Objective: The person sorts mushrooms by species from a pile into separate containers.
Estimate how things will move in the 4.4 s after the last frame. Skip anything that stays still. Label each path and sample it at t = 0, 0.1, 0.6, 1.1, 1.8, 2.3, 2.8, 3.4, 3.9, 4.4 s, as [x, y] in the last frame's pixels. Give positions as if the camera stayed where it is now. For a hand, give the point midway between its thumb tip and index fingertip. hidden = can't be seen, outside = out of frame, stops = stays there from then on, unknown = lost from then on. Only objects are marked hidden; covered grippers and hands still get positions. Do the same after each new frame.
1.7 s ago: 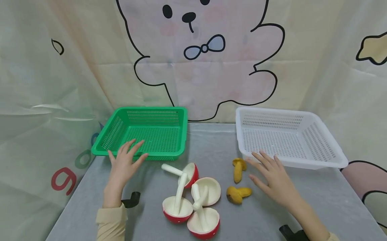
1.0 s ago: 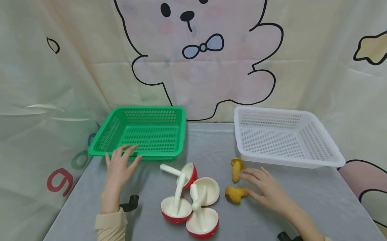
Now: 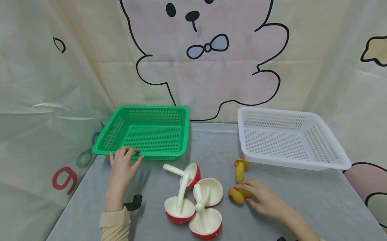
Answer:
yellow mushroom with dark-tipped cap: [239, 195] [239, 195] [238, 194] [238, 194] [234, 184] [226, 171] [213, 158] [195, 146] [180, 139] [171, 136]
right hand: [244, 195] [244, 195] [243, 194] [242, 194] [239, 183] [230, 170] [218, 158] [199, 145] [184, 138] [174, 135]

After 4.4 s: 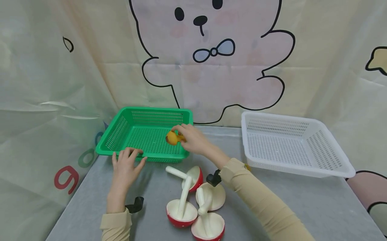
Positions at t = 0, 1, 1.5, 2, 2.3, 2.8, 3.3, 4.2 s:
yellow mushroom with dark-tipped cap: [175, 138] [165, 152] stops
right hand: [179, 137] [169, 138] [176, 137] [183, 138] [187, 142] [197, 151] [209, 162] [228, 177]

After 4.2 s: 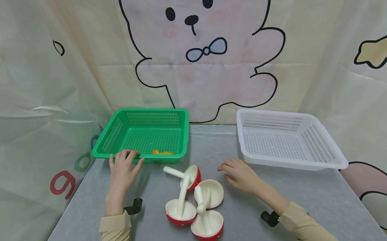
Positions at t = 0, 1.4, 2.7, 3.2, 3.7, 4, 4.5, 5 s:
yellow mushroom with thick stem: hidden [239, 171] [233, 167] [224, 161] [216, 151] [208, 145] [197, 134] [185, 127]
right hand: [224, 174] [242, 178] [232, 176] [225, 171] [216, 161] [209, 154] [197, 145] [186, 136]

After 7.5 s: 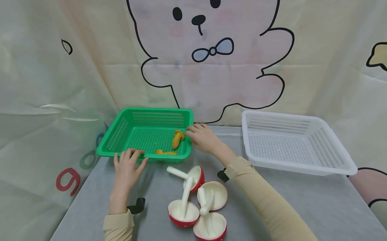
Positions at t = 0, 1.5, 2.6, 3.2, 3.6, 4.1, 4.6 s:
left hand: [147, 157] [175, 161] [203, 177] [216, 189] [220, 203] [217, 217] [213, 216]
right hand: [190, 136] [240, 149] [281, 161] [298, 163] [303, 164] [306, 166] [306, 167]

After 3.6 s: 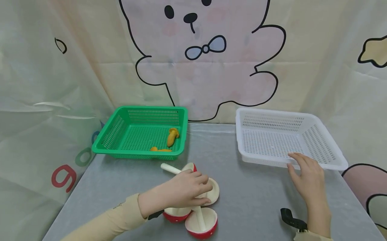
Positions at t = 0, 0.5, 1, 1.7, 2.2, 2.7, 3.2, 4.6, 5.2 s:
red-capped mushroom with white stem: [205, 193] [205, 193] [205, 192] [207, 188] [214, 186] [226, 183] [237, 173] [272, 139] [274, 145]
left hand: [210, 199] [207, 212] [203, 211] [207, 198] [214, 185] [230, 178] [237, 166] [272, 127] [272, 132]

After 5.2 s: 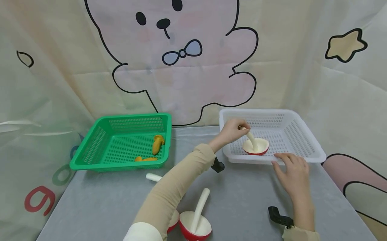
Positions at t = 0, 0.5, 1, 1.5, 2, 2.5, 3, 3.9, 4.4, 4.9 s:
red-capped mushroom with white stem: [255, 144] [246, 149] stops
left hand: [253, 131] [252, 136] [249, 134] [248, 142] [242, 155] [234, 177] [222, 201] [201, 233] [194, 231] [195, 231]

